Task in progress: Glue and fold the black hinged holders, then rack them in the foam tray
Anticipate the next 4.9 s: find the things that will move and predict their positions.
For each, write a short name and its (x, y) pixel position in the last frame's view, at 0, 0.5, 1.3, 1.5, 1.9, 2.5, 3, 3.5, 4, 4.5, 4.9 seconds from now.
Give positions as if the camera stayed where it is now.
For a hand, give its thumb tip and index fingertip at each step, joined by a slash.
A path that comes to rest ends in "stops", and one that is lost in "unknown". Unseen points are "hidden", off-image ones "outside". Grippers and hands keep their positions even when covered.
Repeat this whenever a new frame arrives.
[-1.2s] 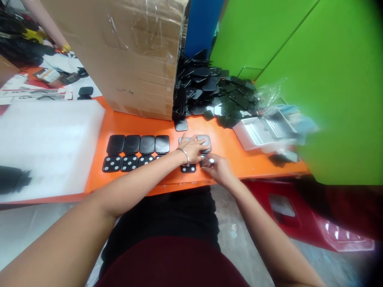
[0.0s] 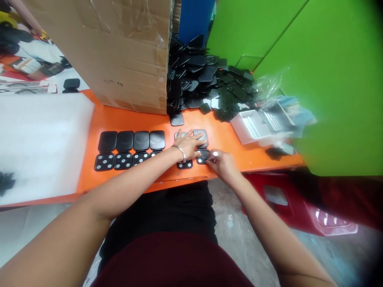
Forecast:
right hand: (207, 160)/(209, 161) (209, 162)/(209, 161) (206, 157)/(208, 157) (208, 161)/(209, 160) (208, 162)/(210, 160) (211, 167)/(212, 165) (208, 161)/(208, 161) (211, 170)/(211, 169) (205, 156)/(208, 154) (205, 157)/(203, 156) (206, 169)/(205, 167)

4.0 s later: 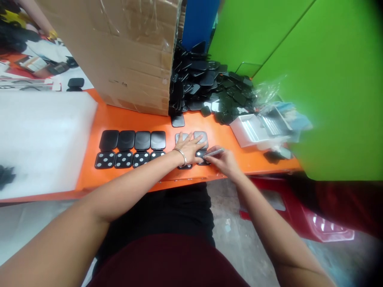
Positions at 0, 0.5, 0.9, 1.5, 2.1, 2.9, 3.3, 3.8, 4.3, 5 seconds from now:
slim silver pen-like tool: (214, 153) (210, 152) (213, 162) (216, 151) (214, 151) (214, 149) (215, 155) (234, 172) (251, 151) (256, 149)
left hand: (203, 162)/(207, 145) (200, 161)/(207, 145) (200, 161)/(206, 147) (200, 161)/(207, 146) (200, 161)/(208, 147) (200, 161)/(208, 149) (200, 161)/(208, 149) (201, 161)/(207, 148) (203, 160)/(206, 143) (186, 203)/(193, 201)
right hand: (205, 157)/(208, 155) (205, 158)/(203, 157) (206, 170)/(205, 168) (208, 153)/(209, 152) (207, 154)/(208, 152) (208, 160)/(208, 159) (208, 164)/(209, 163) (226, 173)/(225, 172) (241, 152)/(242, 155) (257, 158)/(252, 151)

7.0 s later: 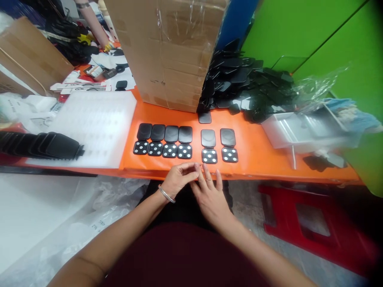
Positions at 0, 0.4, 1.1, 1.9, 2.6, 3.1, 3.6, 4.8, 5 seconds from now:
small white glue bottle: (333, 158) (333, 158) (333, 158) (333, 158) (333, 158) (322, 148) hidden (229, 152) (228, 151)
left hand: (201, 174)/(202, 164) (200, 167)/(200, 168) (168, 160)/(170, 152) (161, 156)/(163, 145) (163, 155)/(163, 140) (175, 157)/(179, 149) (183, 162)/(186, 157) (202, 167)/(206, 161) (203, 167)/(206, 160)
right hand: (196, 189)/(188, 175) (195, 190)/(188, 178) (234, 167)/(240, 155) (172, 162)/(169, 147) (265, 139)/(260, 138) (318, 149)/(319, 150) unknown

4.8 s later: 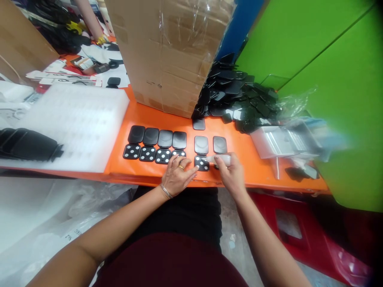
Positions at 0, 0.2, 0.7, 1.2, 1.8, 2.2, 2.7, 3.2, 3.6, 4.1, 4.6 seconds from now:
small white glue bottle: (221, 160) (220, 159) (220, 157) (219, 158) (222, 158) (226, 165) (223, 167) (249, 161) (244, 160) (251, 170) (248, 169)
left hand: (194, 174)/(198, 168) (194, 174)/(199, 168) (194, 174)/(198, 168) (194, 174)/(198, 168) (194, 174)/(198, 168) (194, 174)/(198, 168) (194, 174)/(198, 168) (212, 180)/(215, 172) (217, 179)/(219, 169) stops
right hand: (216, 156)/(219, 159) (215, 155)/(218, 158) (215, 153)/(219, 158) (213, 154)/(218, 158) (217, 153)/(220, 158) (221, 160)/(224, 166) (219, 163)/(222, 166) (244, 155)/(247, 162) (239, 155)/(244, 161) (247, 164)/(250, 171) (243, 165)/(248, 171)

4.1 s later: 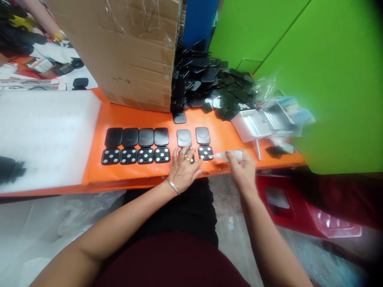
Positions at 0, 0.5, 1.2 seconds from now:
small white glue bottle: (232, 155) (229, 155) (177, 145)
left hand: (202, 170)/(203, 161) (203, 171)/(203, 161) (156, 171)/(158, 162)
right hand: (227, 150)/(232, 157) (224, 152)/(230, 157) (171, 142)/(178, 146)

